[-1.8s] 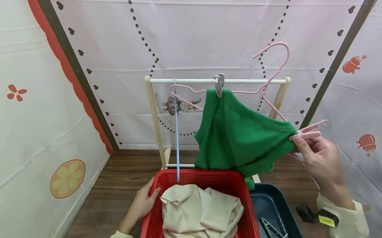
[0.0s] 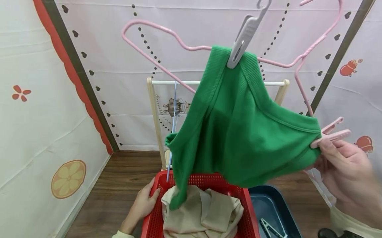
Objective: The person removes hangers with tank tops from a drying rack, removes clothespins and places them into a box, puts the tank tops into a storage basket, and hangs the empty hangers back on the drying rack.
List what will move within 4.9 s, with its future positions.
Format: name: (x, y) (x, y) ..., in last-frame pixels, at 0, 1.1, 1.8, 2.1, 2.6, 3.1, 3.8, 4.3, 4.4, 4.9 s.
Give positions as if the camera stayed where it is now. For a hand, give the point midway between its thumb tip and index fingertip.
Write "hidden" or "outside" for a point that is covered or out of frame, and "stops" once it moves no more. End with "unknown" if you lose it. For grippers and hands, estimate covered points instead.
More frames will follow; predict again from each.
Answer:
green tank top: (236, 129) (230, 156) (226, 169) (225, 173) (221, 182) (220, 192) (218, 205) (219, 210) (219, 211) (218, 207)
pink hanger: (297, 67) (277, 82) (261, 99) (255, 106) (241, 121) (234, 138) (228, 159) (226, 168) (225, 169) (225, 164)
gray clothespin: (245, 37) (231, 62) (216, 86) (211, 95) (199, 117) (193, 141) (191, 165) (191, 174) (191, 176) (194, 164)
pink clothespin: (331, 134) (315, 136) (302, 145) (296, 150) (286, 157) (279, 168) (273, 182) (269, 188) (268, 188) (263, 185)
right hand: (306, 143) (290, 144) (280, 154) (275, 158) (267, 167) (263, 177) (260, 190) (256, 195) (255, 196) (250, 193)

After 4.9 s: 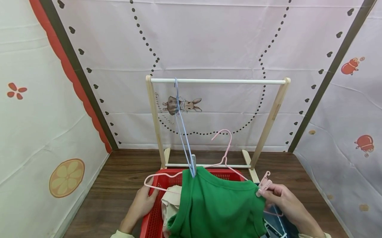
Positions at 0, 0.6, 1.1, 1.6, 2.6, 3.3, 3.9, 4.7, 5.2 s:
green tank top: (218, 206) (215, 204) (212, 202) (209, 203) stops
pink hanger: (224, 163) (219, 159) (212, 156) (208, 159) (206, 159) (207, 158) (207, 159) stops
gray clothespin: (193, 163) (191, 159) (186, 158) (182, 160) (181, 161) (182, 161) (181, 162) stops
pink clothespin: (263, 184) (254, 180) (248, 175) (241, 176) stops
left hand: (150, 181) (151, 180) (151, 181) (151, 181) (152, 183) (142, 176) (152, 167) (166, 159) (168, 159)
right hand: (250, 192) (240, 186) (233, 182) (229, 179) stops

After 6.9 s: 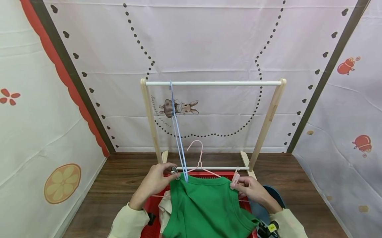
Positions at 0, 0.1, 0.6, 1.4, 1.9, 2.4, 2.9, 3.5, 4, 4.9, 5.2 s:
green tank top: (204, 206) (204, 206) (205, 207) (205, 206) (205, 206) (205, 206) (206, 208) (209, 213) (215, 216) (199, 198) (198, 199)
gray clothespin: (175, 171) (175, 172) (175, 173) (174, 171) (175, 170) (179, 171) (194, 176) (212, 185) (226, 191) (244, 201) (246, 203)
left hand: (172, 170) (172, 172) (171, 172) (171, 171) (172, 168) (176, 170) (188, 174) (207, 182) (220, 189) (239, 199) (241, 202)

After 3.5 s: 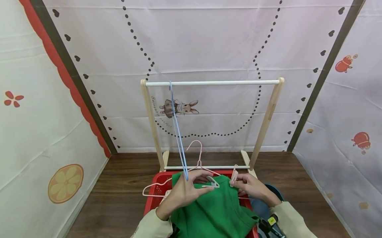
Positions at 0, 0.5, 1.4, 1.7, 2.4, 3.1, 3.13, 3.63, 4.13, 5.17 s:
green tank top: (210, 212) (216, 215) (199, 196) (199, 198) (202, 200) (203, 201) (203, 201) (203, 201) (203, 201) (199, 197)
gray clothespin: (212, 183) (226, 188) (243, 198) (246, 200) (251, 207) (255, 209) (255, 209) (255, 209) (263, 211) (263, 211)
left hand: (207, 181) (220, 187) (239, 196) (241, 199) (245, 205) (249, 208) (249, 208) (251, 209) (250, 208) (243, 195)

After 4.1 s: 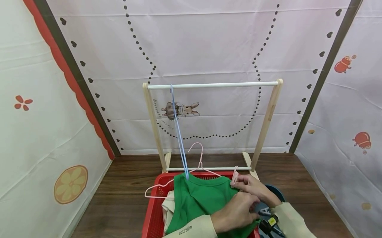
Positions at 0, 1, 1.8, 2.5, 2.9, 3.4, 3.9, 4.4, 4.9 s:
green tank top: (205, 202) (201, 198) (213, 211) (207, 207) stops
left hand: (251, 209) (244, 196) (211, 179) (179, 174) (168, 180) (160, 188) (159, 190) stops

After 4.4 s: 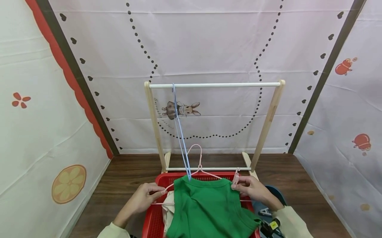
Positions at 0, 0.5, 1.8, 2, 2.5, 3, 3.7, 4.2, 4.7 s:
pink clothespin: (235, 179) (235, 179) (235, 179) (235, 180) (236, 179) (238, 177) (242, 175) (246, 172) (251, 172)
right hand: (224, 185) (227, 179) (225, 177) (225, 177) (227, 175) (229, 172) (233, 171) (236, 171) (242, 170)

